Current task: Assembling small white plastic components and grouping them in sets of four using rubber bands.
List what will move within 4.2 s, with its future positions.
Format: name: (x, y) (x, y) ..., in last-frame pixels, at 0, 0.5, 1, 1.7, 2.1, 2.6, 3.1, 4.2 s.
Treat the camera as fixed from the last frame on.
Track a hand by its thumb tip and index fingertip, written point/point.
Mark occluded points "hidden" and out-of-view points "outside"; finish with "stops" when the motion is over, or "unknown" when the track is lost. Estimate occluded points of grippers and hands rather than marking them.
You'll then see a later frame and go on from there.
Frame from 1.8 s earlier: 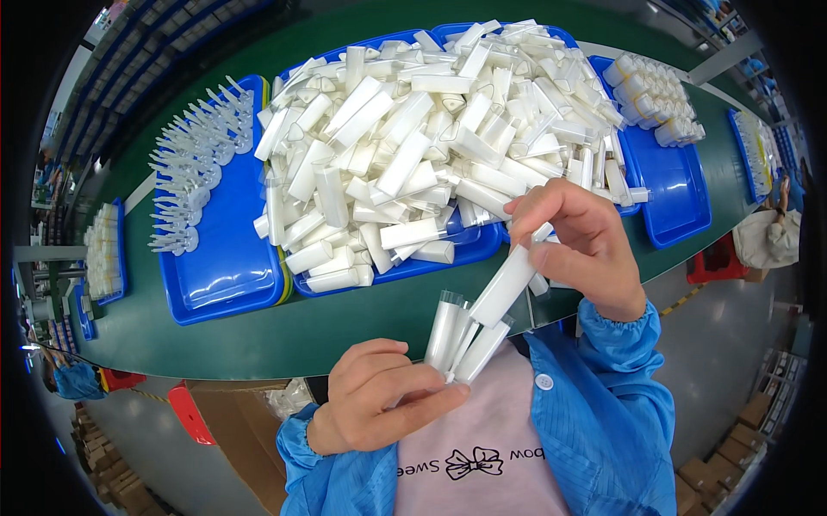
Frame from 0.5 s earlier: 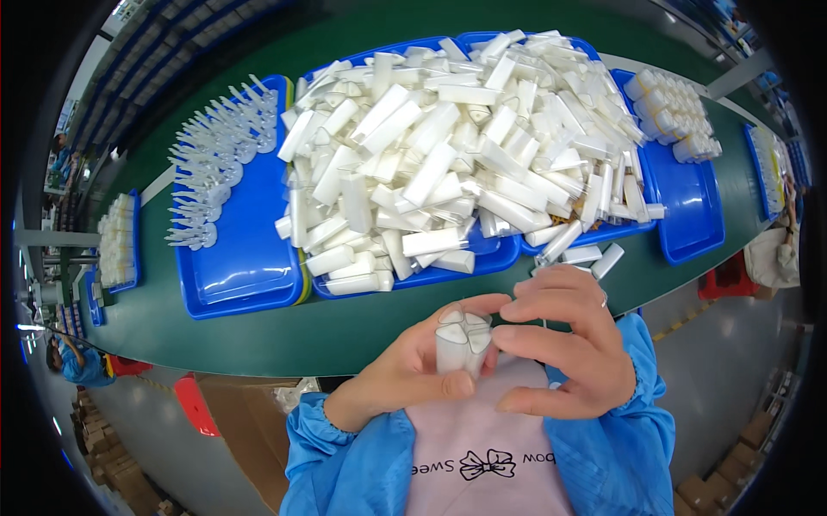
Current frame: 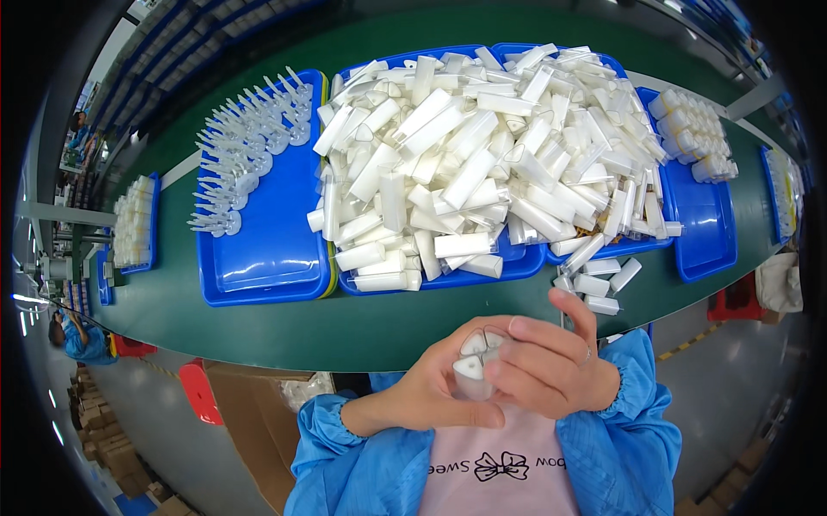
white pronged holder with sleeves: (478, 365) (482, 419) (419, 368) (392, 340) (440, 358) (481, 352) (401, 316) (703, 189)
yellow rubber band: hidden hidden hidden hidden hidden (503, 361) (472, 365) hidden
left hand: (502, 423)/(515, 326) (505, 446)/(517, 400) (476, 412)/(457, 347) (413, 347)/(414, 316) (486, 389)/(471, 281) (502, 375)/(493, 344) (368, 284)/(396, 293) (292, 343)/(341, 272)
right hand: (498, 371)/(485, 369) (491, 411)/(471, 433) (552, 339)/(562, 303) (609, 217)/(609, 211) (621, 272)/(621, 262) (497, 433)/(482, 424) (520, 455)/(499, 438) (708, 206)/(723, 182)

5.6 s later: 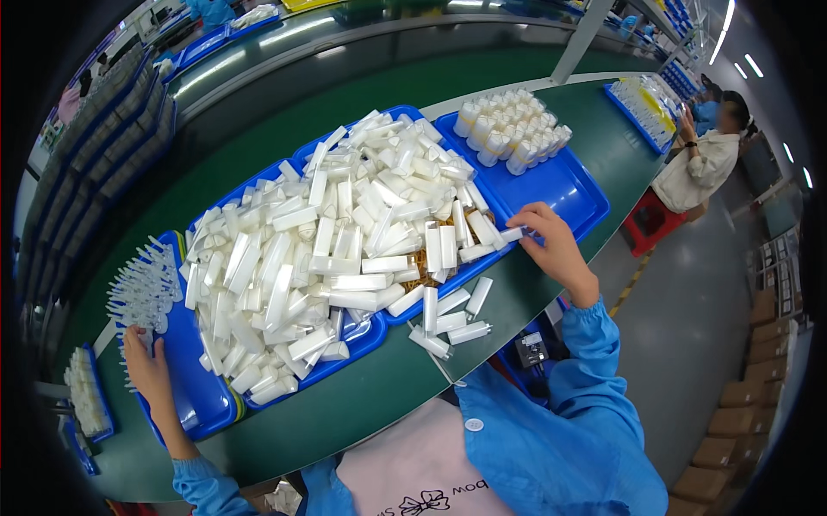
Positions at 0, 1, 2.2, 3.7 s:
white pronged holder with sleeves: hidden (174, 388) (412, 406) (359, 389)
white plastic sleeve: (479, 295) (484, 298) (444, 339) (365, 375)
white plastic sleeve: (430, 310) (430, 310) (430, 310) (447, 317)
left hand: (153, 341)/(140, 329) (182, 401)/(170, 401) (409, 428)/(403, 413) (360, 417)/(345, 404)
right hand: (524, 241)/(516, 222) (484, 314)/(481, 305) (456, 318)/(441, 307) (455, 327)/(447, 298)

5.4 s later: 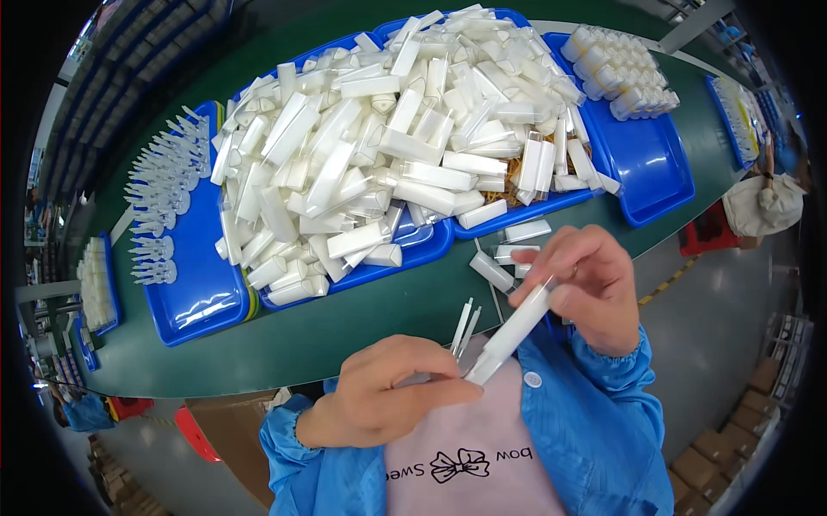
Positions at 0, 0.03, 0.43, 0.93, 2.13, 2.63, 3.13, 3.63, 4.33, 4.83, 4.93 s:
white pronged holder with sleeves: (468, 355) (468, 354) (448, 317) (427, 308) (473, 337) (461, 338) (462, 315) (466, 325) (422, 304) (474, 329) (489, 339)
white plastic sleeve: (521, 322) (511, 331) (467, 307) (441, 299) hidden hidden hidden hidden hidden hidden hidden
white plastic sleeve: (516, 254) (516, 254) (516, 254) (521, 250) (516, 292) (495, 325) (486, 305) hidden hidden hidden hidden
white plastic sleeve: (607, 183) (607, 183) (607, 183) (607, 183) (607, 183) (607, 183) (607, 183) (607, 183) (605, 180) (612, 234) (571, 262)
left hand: (441, 386)/(470, 385) (443, 385)/(471, 384) (427, 349)/(422, 331) (409, 345)/(412, 330) (436, 377)/(479, 376) (439, 361)/(450, 360) (439, 364)/(440, 352) (447, 391)/(460, 376) (408, 353)/(407, 346) (437, 380)/(459, 381) (450, 384)/(477, 387)
right hand: (547, 301)/(543, 266) (544, 308)/(539, 275) (526, 268)/(516, 243) (516, 264)/(516, 239) (515, 288)/(519, 262) (494, 324)/(499, 287) (488, 346)/(512, 261) (460, 388)/(499, 285) (614, 197)/(619, 172) (632, 226)/(630, 198) (593, 246)/(587, 210)

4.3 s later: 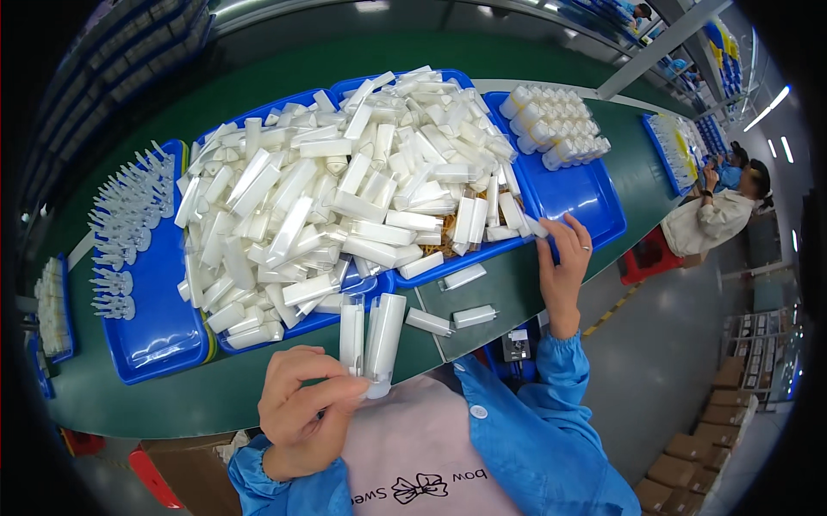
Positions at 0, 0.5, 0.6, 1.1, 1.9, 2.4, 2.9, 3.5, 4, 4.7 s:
white pronged holder with sleeves: (371, 346) (419, 367) (433, 374) (438, 376) (436, 369) (368, 384) (343, 367) (346, 345) (398, 355) (330, 373)
white plastic sleeve: (535, 227) (538, 276) (502, 302) (474, 327) (446, 373) hidden hidden hidden hidden hidden
yellow rubber band: hidden hidden hidden hidden hidden hidden (491, 223) (438, 321) (388, 365) (410, 386)
left hand: (361, 390)/(361, 382) (390, 414)/(410, 412) (402, 417)/(427, 416) (415, 422)/(436, 419) (418, 401)/(378, 309) (409, 429)/(414, 378) (400, 405)/(373, 300) (411, 382)/(385, 340) (424, 387)/(413, 351) (267, 315)/(367, 371)
right hand: (545, 241)/(548, 218) (558, 267)/(554, 243) (521, 287)/(514, 258) (491, 311)/(485, 284) (447, 373)/(440, 346) (461, 222)/(465, 215) (486, 231)/(492, 226) (536, 304)/(514, 314) (412, 423)/(394, 413) (514, 378)/(508, 384)

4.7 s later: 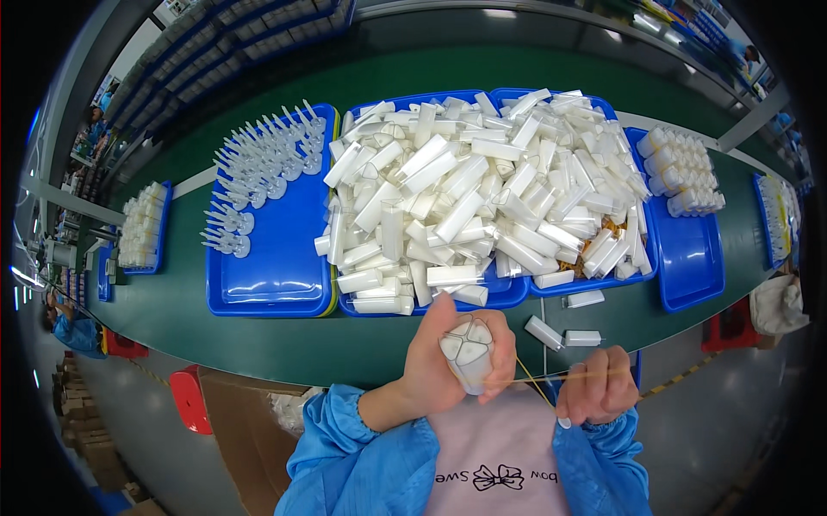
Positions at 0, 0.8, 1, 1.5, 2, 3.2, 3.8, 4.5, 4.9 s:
white pronged holder with sleeves: (468, 353) (504, 363) (517, 375) (515, 338) (706, 247) hidden hidden hidden hidden
yellow rubber band: (532, 382) (523, 354) (520, 346) (514, 331) (703, 245) hidden hidden hidden hidden
white pronged holder with sleeves: hidden hidden hidden hidden hidden (218, 249) (499, 386) (535, 391) (530, 376)
white plastic sleeve: (583, 338) (583, 338) (583, 338) (583, 338) (583, 338) (580, 338) (615, 350) (601, 353) (561, 375)
left hand: (425, 287)/(498, 360) (509, 368)/(512, 271) (525, 370)/(531, 292) (527, 373)/(526, 279) (318, 300)/(330, 283) (220, 267)/(212, 254) (482, 416)/(485, 391) (517, 412)/(519, 394) (514, 393)/(520, 372)
right hand: (612, 399)/(607, 401) (502, 393)/(503, 333) (501, 384)/(502, 351) (514, 367)/(514, 339) (706, 257)/(723, 236) (579, 354)/(584, 334) (632, 347)/(616, 337) (597, 351)/(604, 330) (551, 384)/(558, 364)

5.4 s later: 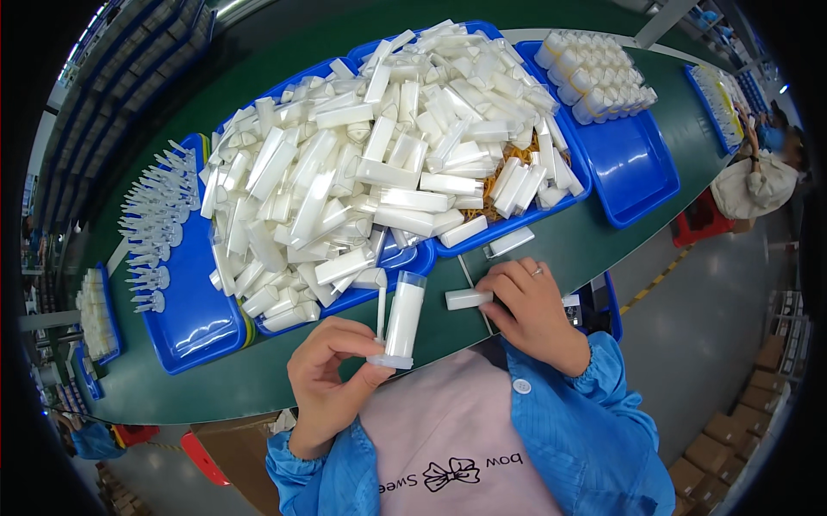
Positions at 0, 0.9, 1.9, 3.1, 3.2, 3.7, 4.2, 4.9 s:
white pronged holder with sleeves: (395, 335) (461, 351) (444, 332) (454, 346) (455, 346) (454, 345) (449, 351) (445, 358)
white plastic sleeve: (404, 316) (478, 352) hidden hidden hidden hidden hidden hidden
white plastic sleeve: (468, 298) (503, 304) (460, 318) hidden hidden hidden hidden hidden
white plastic sleeve: (510, 241) hidden hidden (494, 285) (494, 287) (492, 292) (495, 302) (466, 351)
left hand: (394, 368)/(380, 349) (432, 390)/(458, 383) (428, 364)/(430, 345) (413, 397)/(455, 384) (414, 398)/(455, 385) (407, 393)/(455, 383) (415, 402)/(459, 390) (429, 387)/(430, 381)
right hand: (490, 302)/(486, 286) (509, 256)/(499, 283) (501, 282)/(490, 268) (505, 277)/(492, 236) (505, 277)/(493, 238) (518, 268)/(498, 243) (509, 274)/(498, 253) (474, 335)/(464, 311)

